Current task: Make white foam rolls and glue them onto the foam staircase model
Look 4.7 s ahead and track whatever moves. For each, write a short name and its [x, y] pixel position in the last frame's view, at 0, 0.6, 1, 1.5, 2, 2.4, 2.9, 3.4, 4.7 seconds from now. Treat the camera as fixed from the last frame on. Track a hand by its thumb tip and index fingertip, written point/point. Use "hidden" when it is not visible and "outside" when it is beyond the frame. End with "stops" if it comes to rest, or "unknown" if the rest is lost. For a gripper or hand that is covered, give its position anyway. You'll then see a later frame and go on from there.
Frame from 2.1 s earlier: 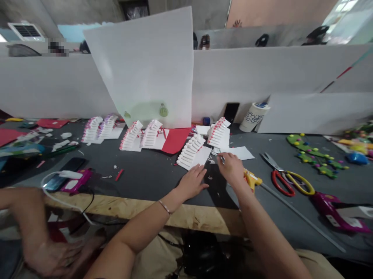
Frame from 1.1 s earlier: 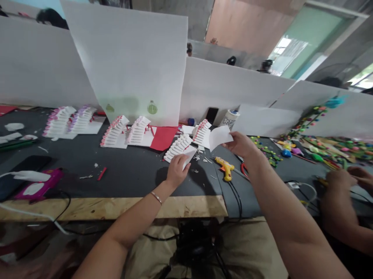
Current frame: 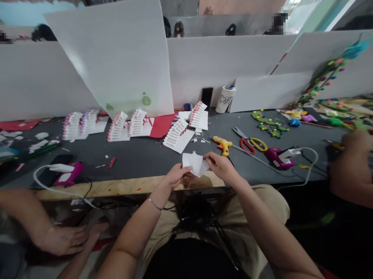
white foam sheet: [195, 164] [182, 169] [194, 159] [196, 157] [192, 156] [190, 151] [188, 154] stops
left hand: [194, 168]/[194, 168] [177, 174]/[175, 168] [171, 159]/[172, 157] [196, 152]/[193, 154] [182, 162]/[182, 163] [181, 157]/[182, 159] [179, 160]/[179, 162] [177, 159]/[175, 162] [177, 159]/[173, 163]
right hand: [207, 160]/[203, 161] [186, 167]/[195, 174] [204, 153]/[205, 157] [202, 149]/[202, 142] [200, 160]/[197, 160] [200, 155]/[195, 155] [201, 156]/[201, 160] [199, 155]/[200, 157] [200, 155]/[204, 159]

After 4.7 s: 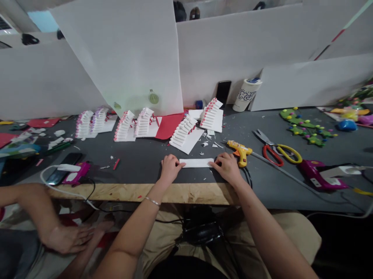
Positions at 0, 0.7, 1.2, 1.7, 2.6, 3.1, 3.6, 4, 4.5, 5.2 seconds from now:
white foam sheet: [196, 163] [196, 163] [196, 162] [196, 160] [196, 160] [196, 161] [196, 161] [193, 162] [196, 162] [195, 153]
left hand: [183, 164]/[179, 168] [181, 164]/[178, 162] [204, 179]/[202, 164] [204, 180]/[201, 162] [203, 180]/[202, 163] [202, 179]/[204, 165] [196, 179]/[195, 163] [180, 160]/[181, 160] [189, 162]/[189, 162] [193, 157]/[192, 158]
right hand: [210, 162]/[215, 167] [209, 161]/[216, 166] [210, 160]/[216, 164] [211, 160]/[213, 163] [212, 162]/[214, 155] [204, 166]/[202, 157] [195, 177]/[199, 161] [194, 178]/[198, 161] [195, 176]/[198, 161] [210, 161]/[206, 162]

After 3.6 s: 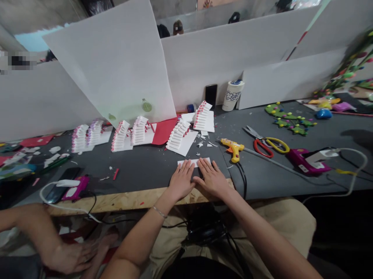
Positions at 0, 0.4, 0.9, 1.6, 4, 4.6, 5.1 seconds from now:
white foam sheet: [194, 163] [191, 164] [194, 163] [192, 155] [169, 146] [170, 144] [184, 140]
red and yellow handled scissors: [263, 141] [263, 141] [263, 141] [263, 141] [186, 174] [187, 170] [196, 166]
left hand: [196, 180]/[193, 165] [179, 163]/[180, 163] [187, 164]/[187, 164] [191, 159]/[190, 160] [172, 147]/[172, 145] [173, 146]/[173, 143] [190, 143]/[189, 140]
right hand: [194, 178]/[197, 162] [193, 179]/[196, 162] [194, 177]/[196, 162] [207, 161]/[203, 162] [196, 169]/[189, 180] [195, 163]/[188, 174] [205, 155]/[193, 166]

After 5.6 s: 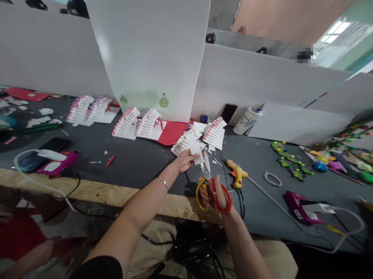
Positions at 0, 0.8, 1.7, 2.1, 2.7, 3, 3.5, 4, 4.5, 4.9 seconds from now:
white foam sheet: [195, 150] [197, 153] [197, 154] [197, 155] [199, 156] [199, 155] [200, 156] [200, 156] [196, 159] [197, 160]
red and yellow handled scissors: [210, 183] [209, 187] [207, 186] [206, 184] stops
left hand: [201, 155]/[200, 150] [202, 159]/[203, 153] [202, 158]/[203, 157] [202, 158]/[203, 157] [204, 160]/[204, 159] [202, 156]/[204, 158] [204, 158]/[206, 160] [204, 159]/[206, 160] [199, 153]/[202, 156] [201, 153]/[203, 156]
right hand: [215, 175]/[201, 182] [215, 180]/[200, 185] [210, 179]/[198, 184] [212, 178]/[197, 182] [212, 178]/[197, 182] [210, 178]/[197, 182] [211, 178]/[196, 181] [207, 176]/[196, 180] [205, 180]/[199, 185] [208, 178]/[202, 184]

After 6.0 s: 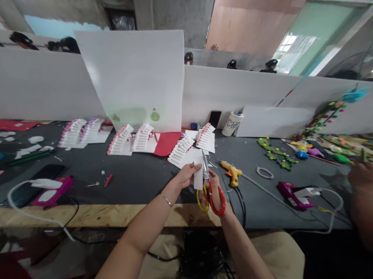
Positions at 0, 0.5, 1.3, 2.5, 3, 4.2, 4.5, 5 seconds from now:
white foam sheet: [198, 170] [199, 171] [197, 170] [200, 175] [188, 181] [190, 188] stops
white foam strip: hidden hidden [205, 174] [225, 167] stops
red and yellow handled scissors: [207, 183] [209, 180] [239, 161] [249, 162] stops
left hand: [203, 165]/[203, 170] [203, 168]/[202, 173] [196, 162]/[195, 163] [195, 176]/[195, 177] [177, 186]/[177, 177] [175, 188]/[171, 192] [174, 189]/[170, 192] [178, 193]/[180, 193]
right hand: [214, 176]/[206, 171] [219, 173]/[209, 167] [234, 163]/[239, 158] [200, 175]/[197, 165] [201, 183]/[197, 184] [204, 187]/[207, 191] [204, 187]/[208, 189] [202, 191]/[203, 193]

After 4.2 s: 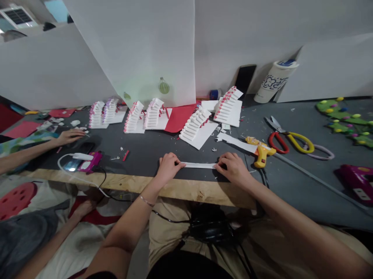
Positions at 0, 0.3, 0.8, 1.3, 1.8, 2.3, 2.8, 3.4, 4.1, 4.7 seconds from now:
left hand: [183, 165]/[180, 167] [183, 165]/[179, 167] [186, 169]/[188, 169] [192, 166]/[191, 167] [195, 162]/[194, 164] [188, 165]/[189, 165] [188, 164]/[187, 167] [187, 165]/[186, 168] [186, 165]/[184, 168] [186, 165]/[189, 167]
right hand: [216, 165]/[219, 168] [216, 164]/[221, 167] [213, 168]/[213, 171] [216, 163]/[216, 167] [209, 161]/[211, 165] [216, 165]/[216, 167] [217, 164]/[217, 166] stops

